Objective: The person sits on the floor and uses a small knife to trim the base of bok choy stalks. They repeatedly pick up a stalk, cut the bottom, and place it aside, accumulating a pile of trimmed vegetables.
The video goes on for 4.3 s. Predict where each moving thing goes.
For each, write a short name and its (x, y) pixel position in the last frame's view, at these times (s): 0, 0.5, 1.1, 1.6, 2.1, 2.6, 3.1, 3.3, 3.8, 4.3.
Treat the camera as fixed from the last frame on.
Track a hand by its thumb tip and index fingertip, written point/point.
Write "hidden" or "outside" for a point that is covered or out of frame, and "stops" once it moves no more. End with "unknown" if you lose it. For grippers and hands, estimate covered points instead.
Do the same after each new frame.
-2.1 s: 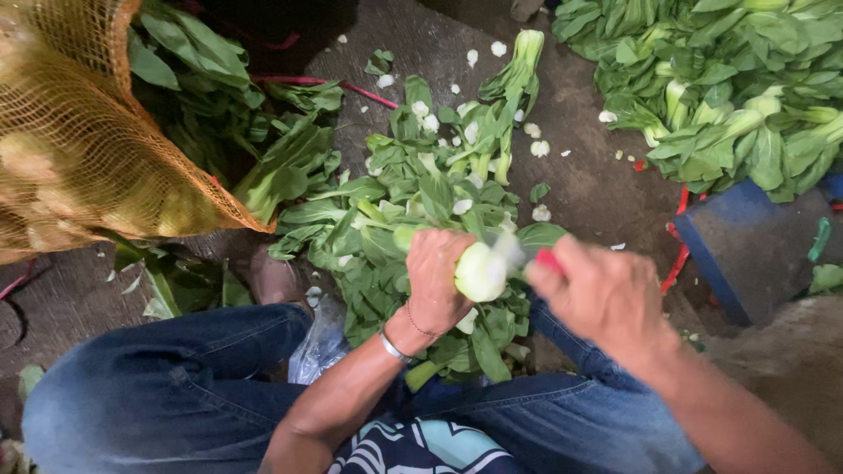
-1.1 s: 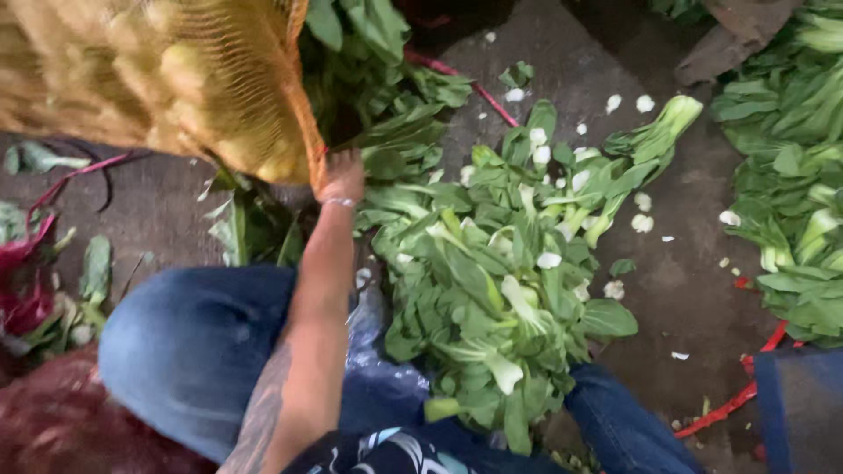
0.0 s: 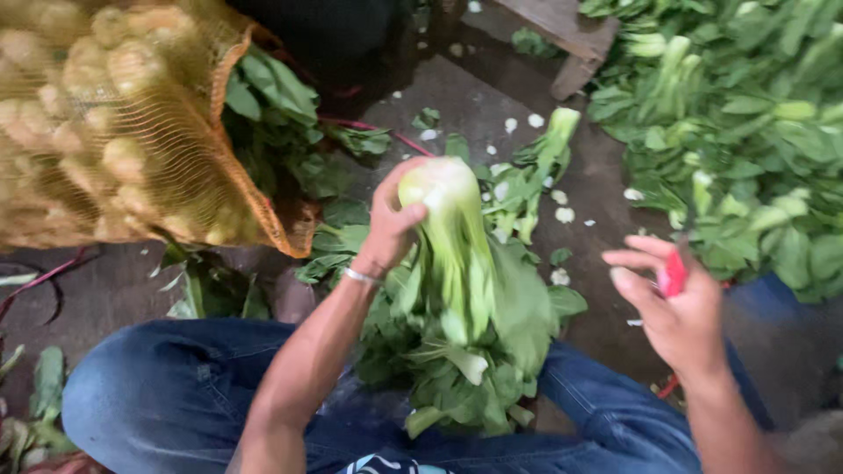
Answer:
small knife with red handle: (676, 267) (586, 298) (569, 288) (603, 282) (555, 286) (572, 294) (528, 304) (528, 302) (534, 307) (584, 327)
large bok choy head: (450, 224) (538, 298) (538, 297) (467, 237) (524, 302) (518, 303) (500, 272) (502, 276) (493, 295) (513, 299)
left hand: (431, 209)/(429, 157) (514, 334)/(515, 262) (516, 337)/(506, 271) (481, 273)/(468, 192) (498, 291)/(501, 260) (522, 338)/(515, 240) (518, 309)/(487, 229) (517, 312)/(489, 240) (506, 337)/(487, 264) (512, 345)/(508, 256)
right hand: (620, 275)/(631, 240) (527, 329)/(554, 277) (516, 326)/(565, 298) (540, 322)/(592, 263) (511, 339)/(534, 260) (522, 330)/(538, 261) (519, 312)/(549, 299) (519, 313)/(552, 305) (536, 307)/(576, 311) (581, 332)/(601, 328)

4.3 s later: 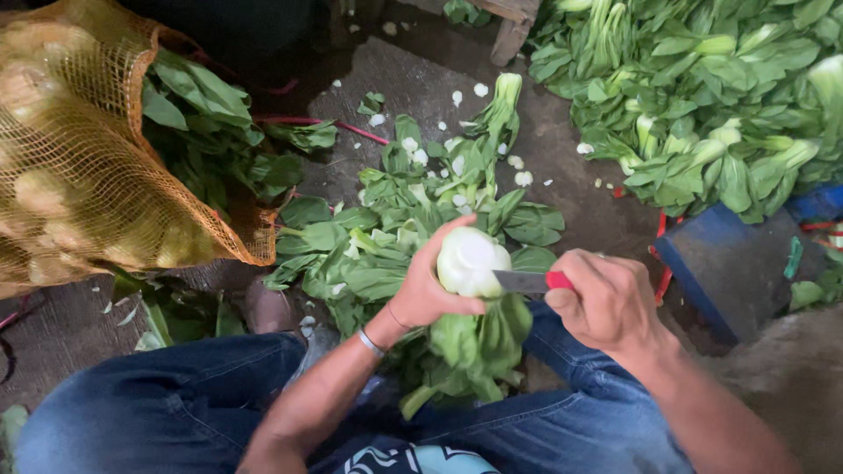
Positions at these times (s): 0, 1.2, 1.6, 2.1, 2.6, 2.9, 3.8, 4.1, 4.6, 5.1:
small knife with red handle: (548, 280) (507, 306) (549, 242) (511, 298) (507, 306) (508, 305) (576, 242) (547, 255) (611, 217) (684, 174)
large bok choy head: (473, 266) (469, 290) (467, 305) (471, 299) (473, 273) (473, 273) (471, 277) (502, 282) (636, 145) hidden
left hand: (484, 311)/(468, 226) (455, 338)/(486, 276) (450, 351)/(490, 289) (461, 349)/(486, 288) (473, 325)/(480, 255) (475, 325)/(477, 250) (480, 329)/(478, 249) (516, 328)/(502, 250) (284, 157)/(266, 163) (199, 86)/(176, 126)
right hand: (545, 285)/(564, 278) (499, 313)/(536, 298) (540, 253)/(566, 263) (515, 296)/(542, 293) (505, 318)/(537, 310) (502, 316)/(537, 309) (574, 251)/(585, 255) (514, 295)/(525, 242) (643, 187)/(628, 189) (668, 169)/(649, 156)

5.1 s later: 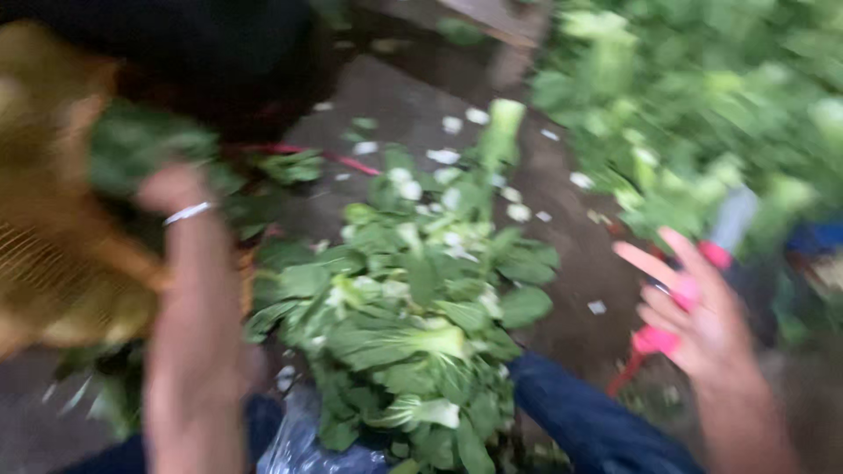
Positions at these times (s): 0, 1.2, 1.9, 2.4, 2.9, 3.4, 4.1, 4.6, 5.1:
small knife with red handle: (705, 263) (629, 303) (618, 294) (576, 369) (552, 369) (514, 399) (500, 397) (502, 409) (579, 339)
bok choy head with pale round base: (158, 151) (326, 242) (349, 228) (460, 340) (487, 368) (470, 348) (466, 336) (466, 357) (471, 396)
bok choy head with yellowish base: (145, 147) (301, 275) (312, 282) (324, 289) stops
leafy green bok choy head: (129, 147) (279, 255) stops
left hand: (160, 127)/(133, 169) (326, 308)/(319, 298) (364, 247)/(332, 210) (477, 379)/(453, 309) (493, 409)/(474, 340) (481, 387)/(448, 308) (485, 377)/(444, 310) (480, 378)/(451, 332) (486, 412)/(468, 362)
right hand: (689, 257)/(666, 236) (610, 317)/(602, 273) (600, 313)/(594, 269) (519, 397)/(537, 330) (503, 405)/(520, 348) (501, 427)/(518, 367) (489, 416)/(518, 382) (493, 422)/(532, 402) (574, 339)/(594, 346)

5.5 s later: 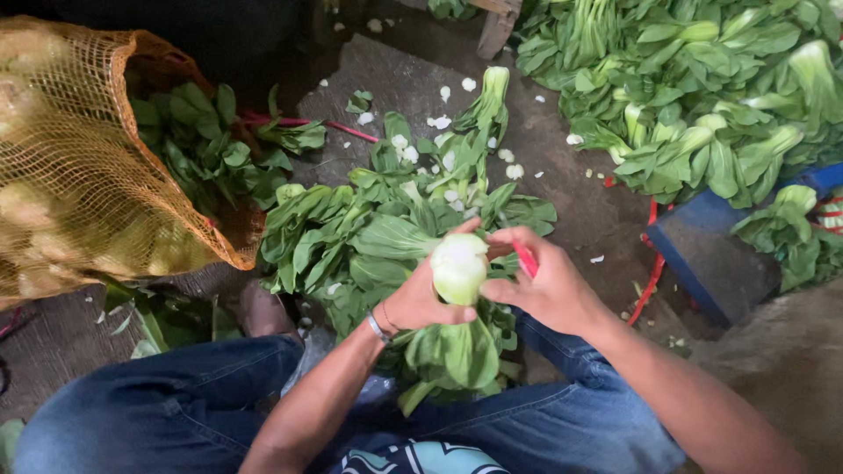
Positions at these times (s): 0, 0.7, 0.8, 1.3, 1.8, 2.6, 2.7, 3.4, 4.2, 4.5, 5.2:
small knife with red handle: (524, 255) (508, 252) (512, 243) (516, 252) (494, 283) (555, 227) (552, 239) (524, 314) outside (578, 208) (495, 294)
bok choy head with pale round base: (460, 271) (476, 264) (478, 257) (449, 258) (458, 266) (464, 298) (469, 288) (496, 355) outside hidden hidden
bok choy head with yellowish base: (329, 217) (329, 217) (329, 217) (329, 217) (329, 217) (329, 217) (329, 217) (328, 201) (357, 199) (350, 162) (457, 251)
left hand: (474, 316)/(477, 228) (477, 298)/(473, 231) (467, 290)/(465, 229) (452, 309)/(469, 243) (465, 308)/(470, 249) (469, 339)/(484, 281) (480, 330)/(488, 273) (359, 192)/(351, 178) (364, 222)/(348, 184) (359, 185)/(354, 151) (477, 288)/(442, 214)
right hand: (486, 288)/(492, 241) (475, 297)/(501, 235) (477, 288)/(507, 235) (494, 296)/(504, 240) (485, 296)/(516, 279) (554, 225)/(566, 234) (546, 242)/(549, 239) (514, 320)/(511, 328) outside/(822, 132) (579, 225)/(570, 207) (489, 307)/(520, 276)

